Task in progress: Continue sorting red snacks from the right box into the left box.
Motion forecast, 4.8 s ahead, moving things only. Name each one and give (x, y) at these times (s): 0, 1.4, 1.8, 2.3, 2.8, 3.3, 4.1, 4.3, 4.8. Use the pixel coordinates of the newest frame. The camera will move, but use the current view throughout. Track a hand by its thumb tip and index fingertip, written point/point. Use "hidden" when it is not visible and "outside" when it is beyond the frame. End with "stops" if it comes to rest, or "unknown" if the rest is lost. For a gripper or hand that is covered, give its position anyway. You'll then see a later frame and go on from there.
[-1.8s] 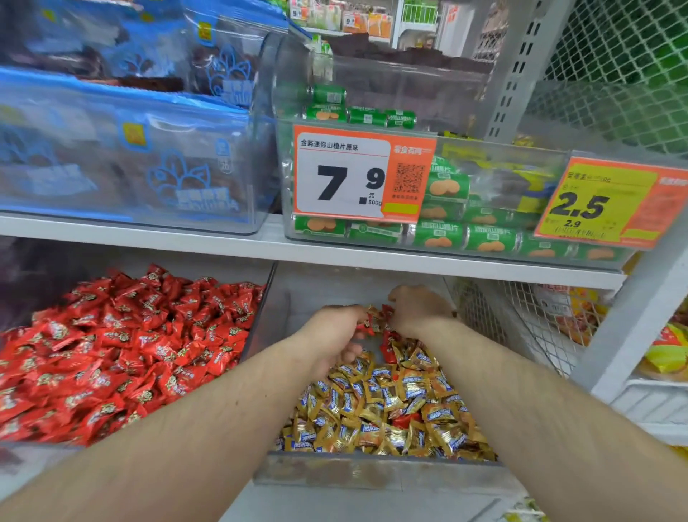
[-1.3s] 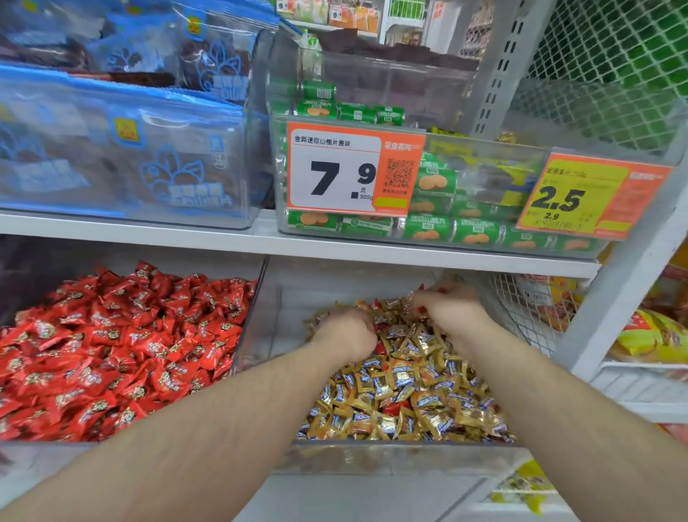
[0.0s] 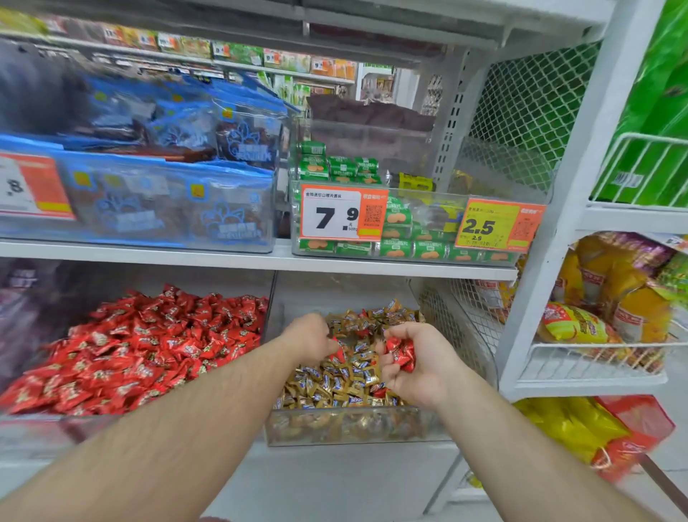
left hand: (332, 341)/(325, 341) (203, 363)/(205, 326) (177, 343)/(176, 314) (174, 322)/(178, 301) (162, 344)/(165, 310) (297, 344)/(307, 298) (348, 345)/(337, 319) stops
right hand: (383, 340)/(383, 340) (202, 313)/(216, 326) (168, 364)/(202, 317) (185, 334)/(205, 307) (159, 350)/(186, 312) (307, 341)/(306, 309) (383, 334)/(376, 338) (384, 307)/(369, 310) (380, 317)/(373, 312)

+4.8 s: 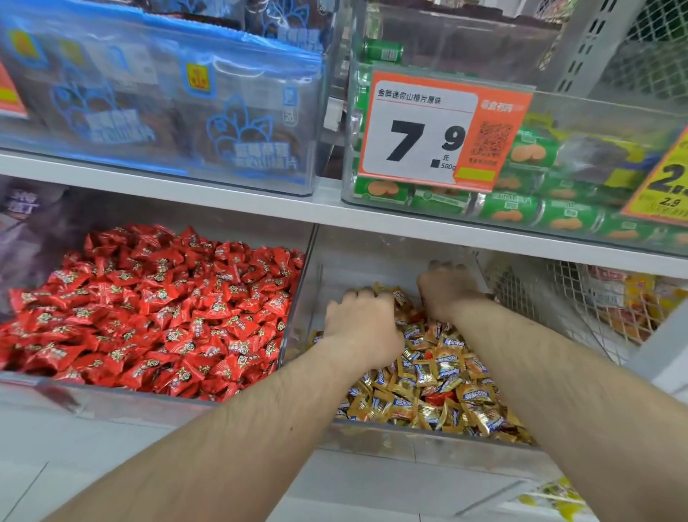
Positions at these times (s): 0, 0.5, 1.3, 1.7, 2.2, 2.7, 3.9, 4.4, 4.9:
bunch of red wrapped snacks: hidden (502, 305) hidden hidden hidden hidden (490, 354) (509, 353) (531, 351)
red wrapped snack: (439, 398) (439, 398) (439, 398) (447, 391) (442, 368) (389, 337) hidden hidden hidden
left hand: (393, 328)/(386, 300) (407, 315)/(433, 303) (420, 331)/(440, 336) (435, 394)/(459, 380) (439, 372)/(433, 366) (383, 326)/(395, 315) (388, 343)/(381, 352) (387, 352)/(395, 356) (373, 329)/(388, 329)
right hand: (441, 296)/(431, 289) (511, 302)/(484, 307) (483, 342)/(485, 352) (516, 369)/(518, 380) (525, 345)/(515, 354) (451, 383)/(443, 385) (468, 361)/(461, 350) (429, 352)/(430, 343) (509, 324)/(518, 344)

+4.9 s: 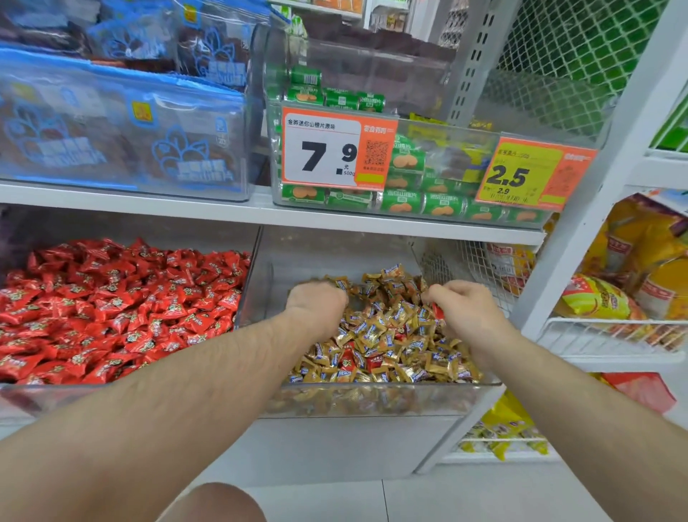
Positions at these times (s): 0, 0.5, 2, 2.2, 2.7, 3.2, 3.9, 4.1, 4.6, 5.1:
bunch of red wrapped snacks: (437, 312) (439, 329) hidden hidden hidden hidden hidden hidden hidden hidden
bunch of red wrapped snacks: hidden hidden hidden hidden hidden hidden (385, 307) (442, 310) (433, 300) (424, 289)
left hand: (319, 313)/(333, 313) (350, 368)/(352, 360) (116, 303)/(115, 278) (201, 342)/(213, 305) (252, 295)/(263, 271) (344, 333)/(349, 334) (343, 342)/(345, 320) (356, 342)/(349, 330) (342, 298)/(336, 305) (358, 326)/(375, 333)
right hand: (420, 293)/(429, 308) (422, 320)/(418, 308) (181, 239)/(203, 274) (221, 244)/(211, 282) (361, 259)/(324, 293) (384, 345)/(379, 353) (389, 318)/(393, 324) (438, 299)/(422, 295) (396, 326)/(394, 323) (412, 276)/(423, 283)

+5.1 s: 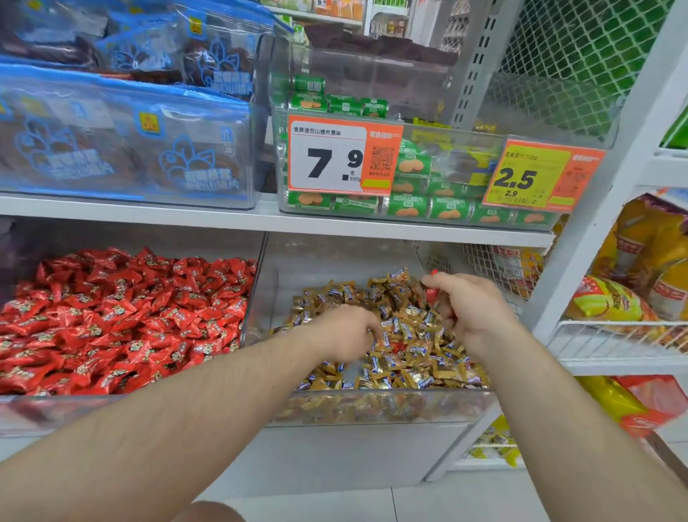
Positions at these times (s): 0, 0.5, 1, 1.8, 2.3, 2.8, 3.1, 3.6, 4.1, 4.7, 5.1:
bunch of red wrapped snacks: (432, 294) (475, 331) (427, 322) (346, 306) (195, 299) hidden hidden hidden hidden hidden hidden
bunch of red wrapped snacks: hidden hidden (358, 320) (253, 310) hidden hidden hidden hidden hidden hidden hidden
left hand: (365, 332)/(382, 338) (396, 358)/(391, 342) (368, 331)/(346, 324) (268, 292)/(267, 298) (138, 291)/(154, 279) (183, 337)/(215, 329) (280, 298)/(305, 287) (409, 359)/(458, 369) (379, 350)/(423, 365) (369, 348)/(407, 355) (400, 386)/(373, 367)
right hand: (419, 281)/(430, 288) (455, 309)/(451, 307) (394, 330)/(393, 334) (331, 293)/(329, 295) (170, 269)/(172, 278) (298, 283)/(291, 298) (377, 292)/(370, 300) (458, 297)/(452, 319) (449, 282)/(441, 321) (430, 323)/(431, 340) (419, 352)/(408, 355)

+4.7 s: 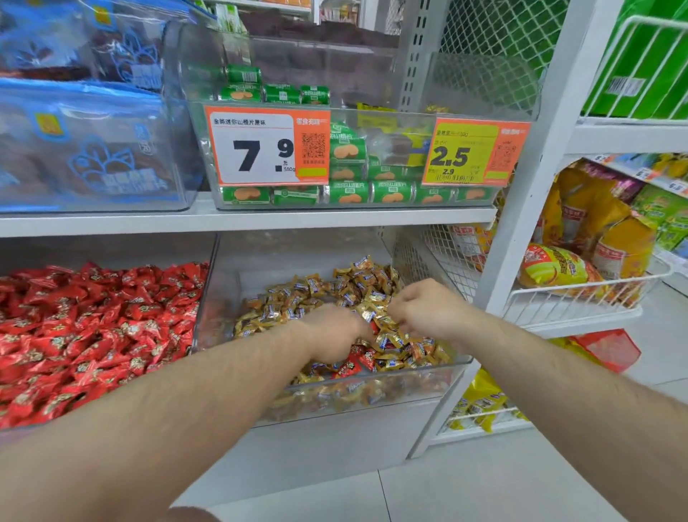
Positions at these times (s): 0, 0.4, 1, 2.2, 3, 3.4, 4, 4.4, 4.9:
bunch of red wrapped snacks: hidden hidden hidden (332, 355) (321, 314) (309, 336) hidden hidden hidden
bunch of red wrapped snacks: hidden hidden hidden (380, 308) (377, 313) (375, 315) (374, 310) (373, 306) (411, 305)
left hand: (336, 339)/(374, 341) (367, 372)/(340, 356) (312, 363)/(320, 364) (334, 370)/(341, 365) (336, 329)/(309, 318) (326, 329)/(320, 321) (318, 321)/(330, 319) (315, 317)/(344, 300) (311, 304)/(325, 311)
right hand: (390, 307)/(392, 323) (383, 337)/(373, 340) (372, 334)/(367, 335) (390, 303)/(389, 306) (381, 357)/(364, 354) (372, 296)/(371, 308) (384, 326)/(371, 326) (378, 312)/(391, 312) (396, 288)/(397, 297)

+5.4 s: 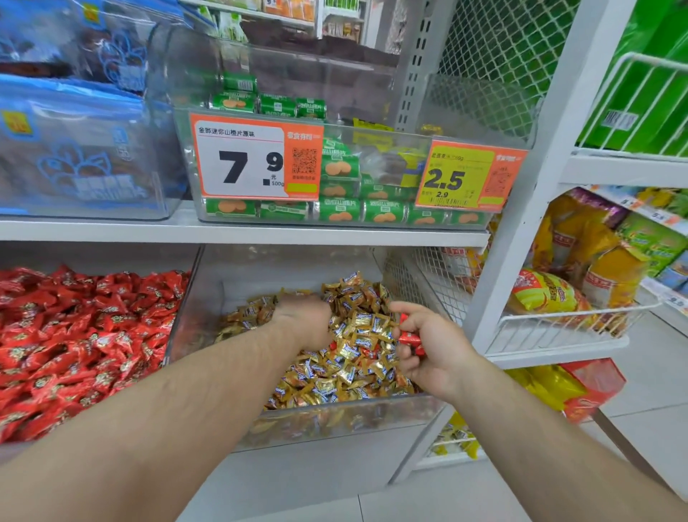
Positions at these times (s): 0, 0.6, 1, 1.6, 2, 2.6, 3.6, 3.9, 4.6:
bunch of red wrapped snacks: (410, 337) (407, 341) (363, 337) hidden hidden hidden hidden hidden hidden
left hand: (330, 331)/(311, 327) (329, 339)/(315, 327) (262, 297)/(277, 291) (58, 318)/(73, 316) (119, 366)/(151, 353) (327, 362)/(362, 360) (351, 370)/(352, 356) (338, 373)/(326, 354) (336, 341)/(347, 351)
right hand: (403, 338)/(386, 308) (392, 326)/(393, 332) (340, 318)/(331, 310) (98, 272)/(143, 292) (223, 273)/(197, 311) (390, 291)/(381, 320) (372, 322)/(374, 342) (371, 322)/(372, 343) (377, 305)/(379, 320)

